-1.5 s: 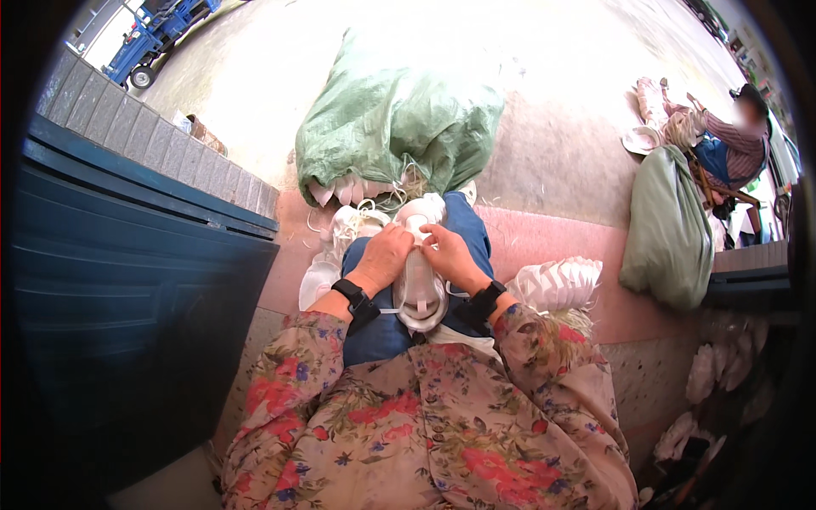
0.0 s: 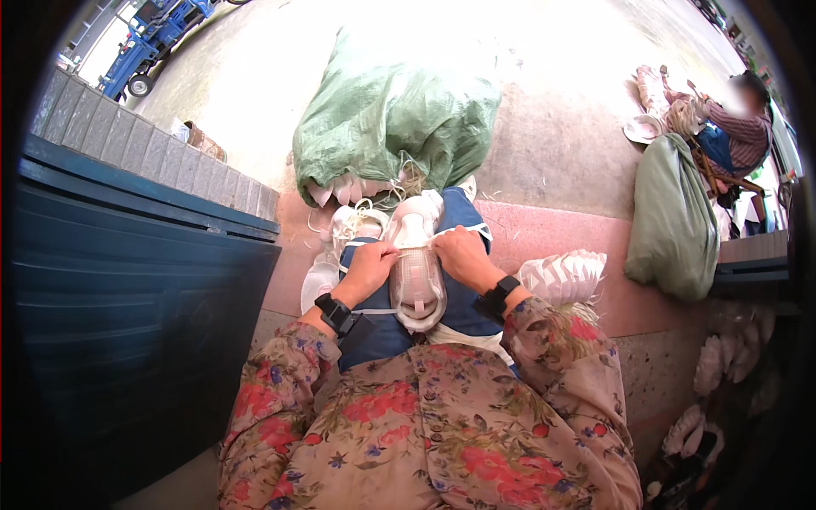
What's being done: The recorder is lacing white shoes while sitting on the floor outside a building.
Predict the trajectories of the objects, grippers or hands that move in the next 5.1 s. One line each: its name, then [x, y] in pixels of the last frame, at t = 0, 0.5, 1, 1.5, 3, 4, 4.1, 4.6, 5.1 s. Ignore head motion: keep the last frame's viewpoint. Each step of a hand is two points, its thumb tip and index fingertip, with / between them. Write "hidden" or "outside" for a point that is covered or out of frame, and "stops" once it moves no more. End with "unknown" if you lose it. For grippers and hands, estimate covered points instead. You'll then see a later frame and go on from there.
white shoelace: [414, 249] [409, 247] [414, 246] [415, 252] [428, 242] [404, 251] [403, 251] [413, 253] [436, 246]
left hand: [398, 256]/[397, 255] [390, 247]/[387, 249] [401, 253]/[394, 253] [396, 262]/[395, 262] [442, 225]/[440, 210] [403, 262]/[403, 254] [402, 263]/[403, 255] [407, 271]/[400, 252] [436, 262]/[432, 259]
right hand: [439, 248]/[442, 253] [435, 251]/[433, 252] [430, 258]/[438, 253] [437, 258]/[437, 254] [493, 208]/[483, 211] [419, 261]/[420, 261] [418, 259]/[420, 259] [421, 274]/[433, 273] [448, 245]/[439, 244]

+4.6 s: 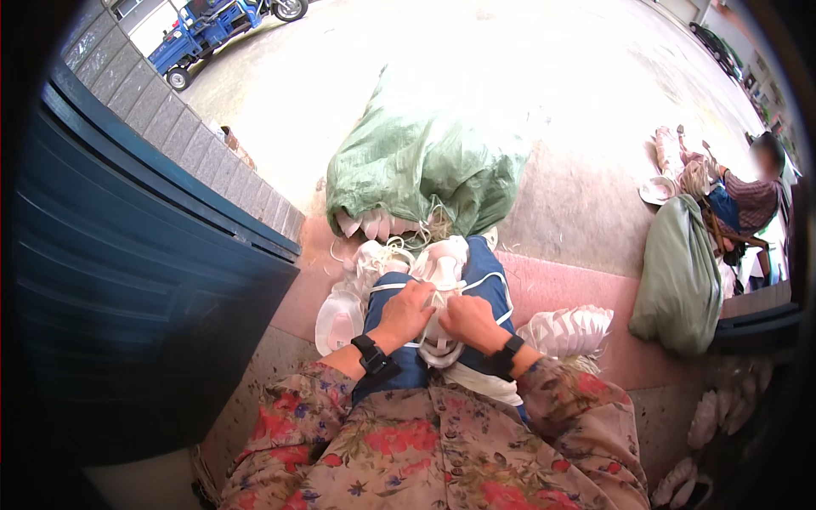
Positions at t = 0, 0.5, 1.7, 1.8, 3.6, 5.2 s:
white shoelace: [441, 292] [464, 288] [453, 285] [451, 282] [463, 289] [441, 288]
left hand: [434, 308]/[430, 290] [464, 302]/[461, 298] [433, 285]/[432, 279] [434, 284]/[434, 278] [354, 221]/[368, 216] [421, 293]/[419, 294]
right hand: [447, 312]/[457, 313] [475, 288]/[466, 286] [501, 241]/[487, 243] [536, 211]/[515, 211] unknown

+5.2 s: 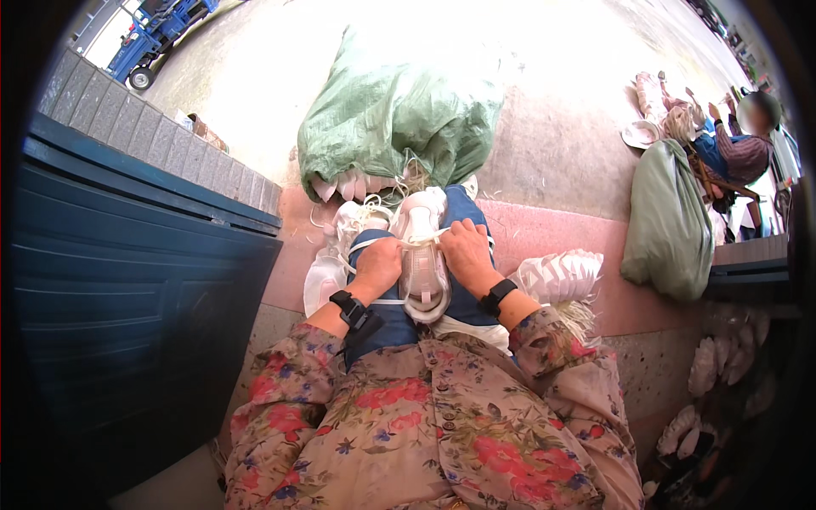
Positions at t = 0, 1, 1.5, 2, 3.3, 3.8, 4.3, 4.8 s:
white shoelace: [420, 241] [430, 241] [422, 241] [432, 249] [439, 249] [445, 250] [432, 264] [421, 254]
left hand: [400, 248]/[398, 249] [424, 240]/[418, 234] [429, 235]/[429, 216] [409, 223]/[407, 206] [441, 235]/[428, 228] [433, 242]/[430, 231] [426, 261]/[422, 260] [166, 203]/[166, 209]
right hand: [442, 245]/[448, 245] [441, 258]/[438, 251] [435, 245]/[424, 237] [605, 122]/[594, 128] unknown

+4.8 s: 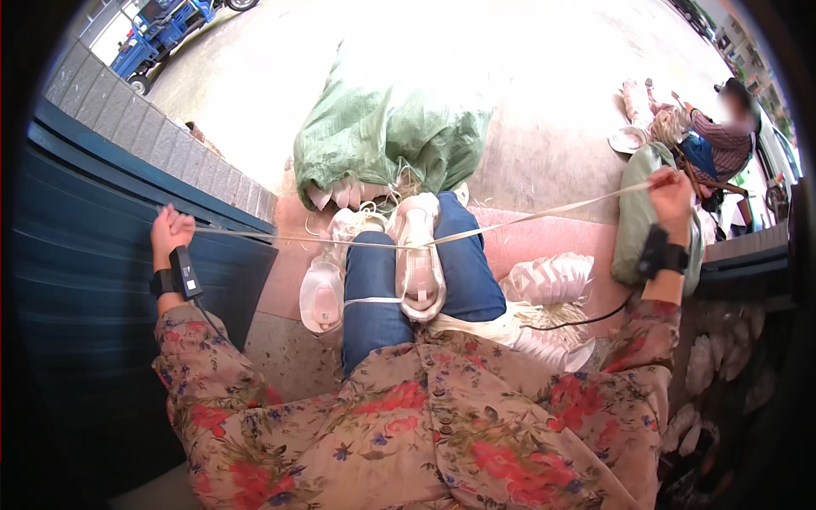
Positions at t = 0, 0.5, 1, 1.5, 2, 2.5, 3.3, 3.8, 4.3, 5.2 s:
white shoelace: [418, 245] [419, 248] [412, 250] [419, 246] [418, 248] [424, 244] [422, 248] [416, 249] [419, 250] [432, 256]
left hand: [168, 202]/[167, 208] [395, 254]/[396, 254] [388, 263]/[384, 265] [405, 262]/[400, 260] [402, 264]/[399, 260] [417, 232]/[409, 233] [398, 254]/[401, 243] [390, 251]/[390, 243] [401, 244]/[403, 240] [416, 240]/[409, 250]
right hand: [672, 159]/[670, 165] [448, 257]/[449, 262] [434, 262]/[434, 261] [434, 259]/[444, 258] [443, 264]/[443, 262] [440, 262]/[439, 260] [451, 234]/[449, 244] [407, 269]/[405, 265] [661, 167]/[661, 173] [562, 206]/[551, 207]

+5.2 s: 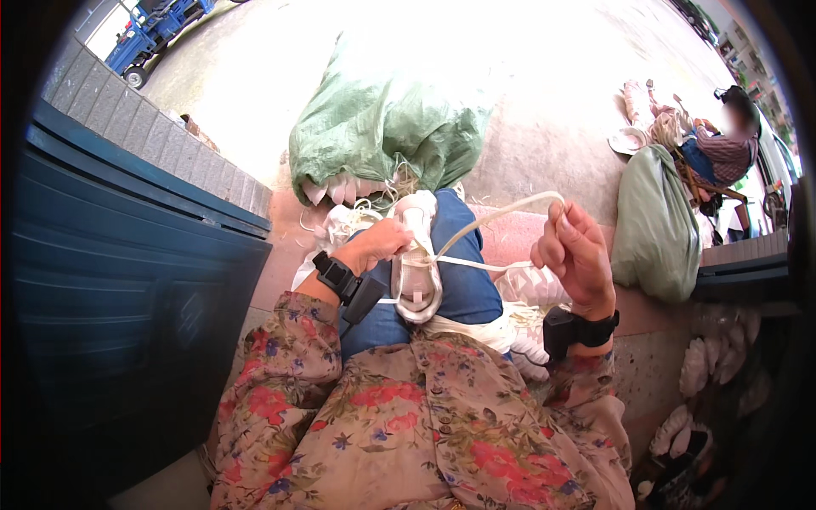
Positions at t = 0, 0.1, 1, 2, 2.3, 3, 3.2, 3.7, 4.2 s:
white shoelace: [430, 259] [429, 258] [421, 257] [414, 255] [410, 255] [414, 252] [412, 251] [416, 252] [426, 248]
left hand: [412, 240]/[406, 250] [406, 244]/[397, 252] [399, 239]/[400, 243] [224, 132]/[232, 142] [288, 199]/[292, 197] [402, 272]/[397, 271] [402, 271]/[395, 272] [417, 265]/[416, 270] [423, 261]/[419, 262]
right hand: [566, 213]/[554, 213] [574, 217]/[561, 215] [715, 279]/[718, 281] [477, 254]/[476, 237] [433, 274]/[439, 278] [424, 277]/[429, 267] [424, 275]/[422, 256] [429, 268]/[425, 251] [438, 243]/[436, 232]

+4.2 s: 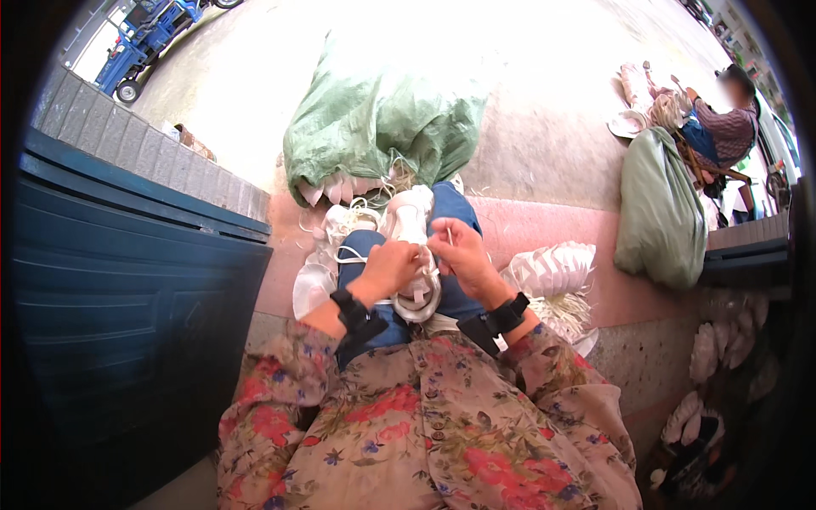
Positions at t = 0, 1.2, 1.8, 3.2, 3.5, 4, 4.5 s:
white shoelace: [422, 246] [407, 250] [402, 249] [408, 258] [404, 260] [410, 258] [410, 257]
left hand: [420, 259]/[416, 260] [401, 280]/[402, 269] [392, 265]/[389, 260] [379, 270]/[373, 270] [367, 247]/[363, 266] [350, 267]/[349, 254] [369, 245]/[370, 246]
right hand: [433, 240]/[431, 229] [420, 261]/[418, 256] [413, 263]/[410, 256] [440, 253]/[438, 249] [467, 207]/[458, 203] [490, 268]/[484, 260] [614, 215]/[607, 202]

